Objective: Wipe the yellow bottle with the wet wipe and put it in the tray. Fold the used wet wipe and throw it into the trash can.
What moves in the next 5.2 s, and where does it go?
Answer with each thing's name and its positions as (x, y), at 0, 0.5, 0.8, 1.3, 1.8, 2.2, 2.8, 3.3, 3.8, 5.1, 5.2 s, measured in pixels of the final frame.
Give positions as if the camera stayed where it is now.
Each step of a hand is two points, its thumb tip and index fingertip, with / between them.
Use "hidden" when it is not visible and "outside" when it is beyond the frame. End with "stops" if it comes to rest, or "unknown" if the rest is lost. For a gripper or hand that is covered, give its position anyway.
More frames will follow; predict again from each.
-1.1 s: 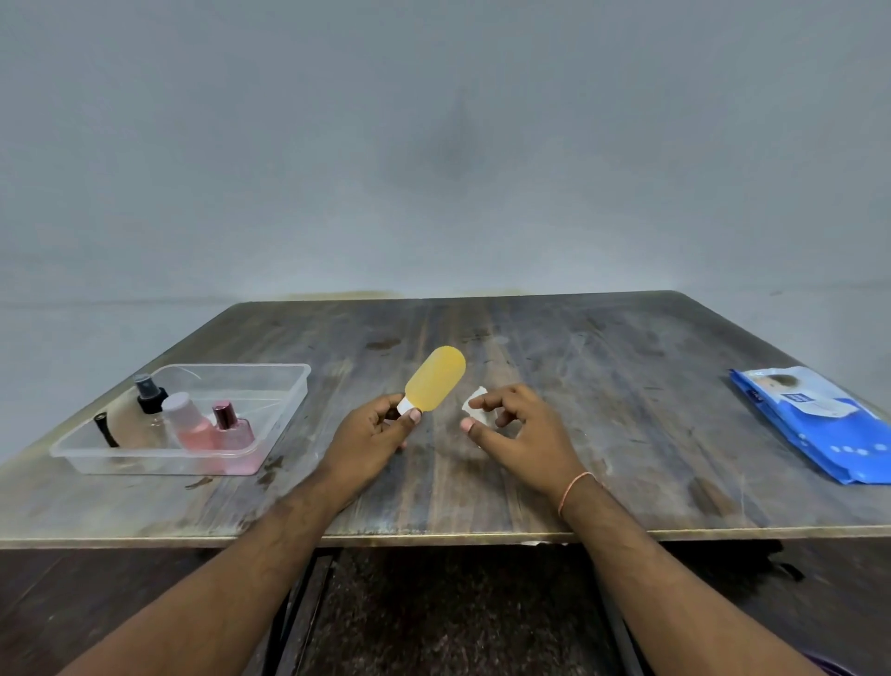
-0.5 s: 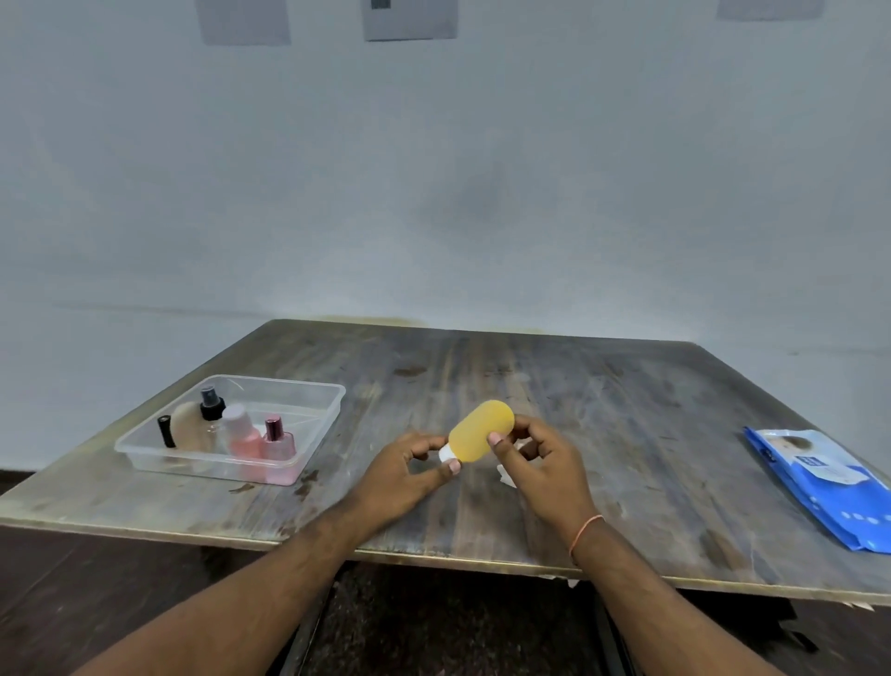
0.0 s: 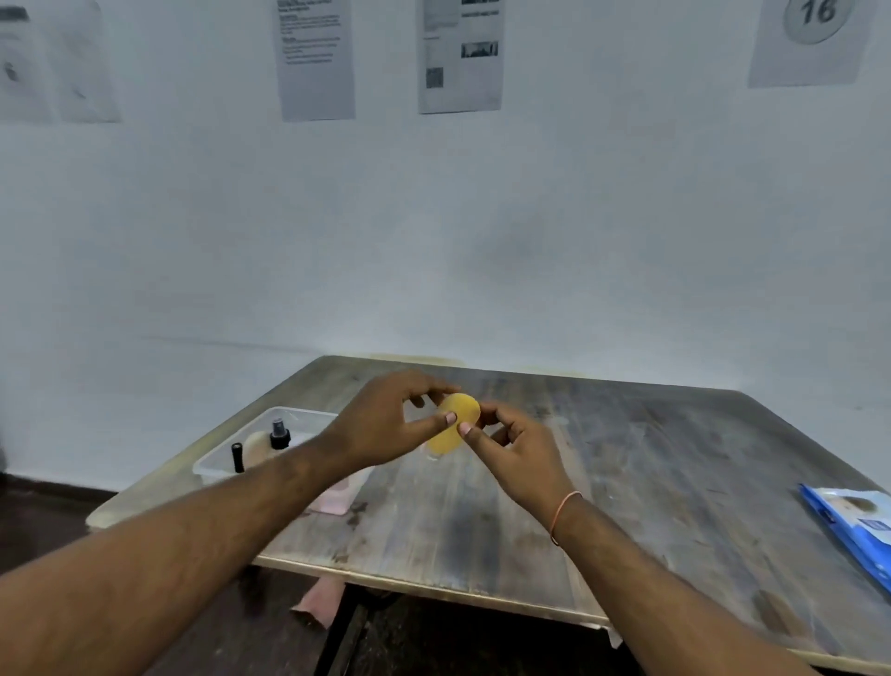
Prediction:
yellow bottle with white cap: (452, 424) (310, 358) (235, 371) (216, 424) (220, 450) stops
white wet wipe: (560, 525) (560, 525) (560, 525) (560, 525) (560, 525) (560, 525) (560, 525) (560, 525) (578, 530) (578, 491) (576, 490)
left hand: (454, 417)/(457, 389) (308, 343)/(310, 325) (222, 354)/(227, 345) (193, 404)/(200, 418) (199, 431)/(204, 440) (191, 424)/(184, 453) (252, 417)/(252, 366) (441, 434)/(452, 377) (560, 512)/(548, 491) (549, 482)/(556, 495) (542, 479)/(551, 492)
right hand: (464, 424)/(464, 411) (330, 355)/(326, 343) (247, 354)/(245, 349) (216, 381)/(225, 398) (212, 399)/(229, 414) (219, 400)/(234, 407) (258, 396)/(261, 353) (461, 419)/(466, 368) (585, 525)/(581, 496) (583, 485)/(574, 481) (586, 481)/(576, 477)

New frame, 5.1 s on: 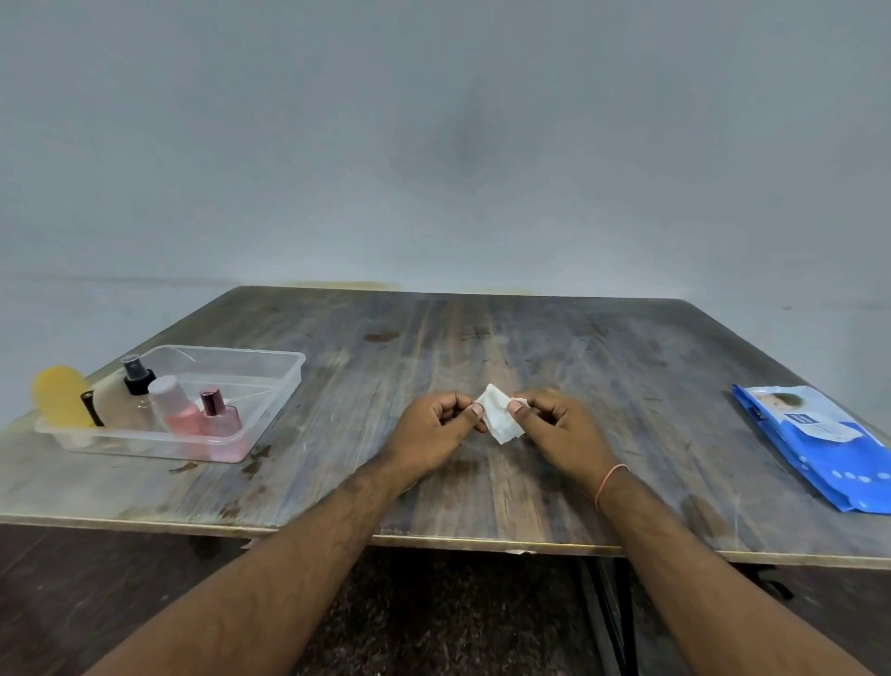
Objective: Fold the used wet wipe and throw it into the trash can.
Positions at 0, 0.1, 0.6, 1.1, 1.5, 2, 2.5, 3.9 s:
white wet wipe: (498, 414) (496, 413) (491, 415) (491, 432) (485, 415) (484, 412) (487, 416) (499, 415)
left hand: (476, 406)/(484, 419) (469, 403)/(479, 416) (460, 397)/(471, 410) (471, 411)/(478, 425) (451, 394)/(467, 408) (442, 390)/(463, 393) (474, 391)/(476, 399) (489, 410)/(478, 407)
right hand: (514, 405)/(504, 402) (517, 401)/(507, 398) (515, 403)/(511, 390) (503, 418)/(497, 397) (528, 410)/(519, 399) (529, 409)/(518, 401) (532, 414)/(519, 414) (520, 403)/(522, 403)

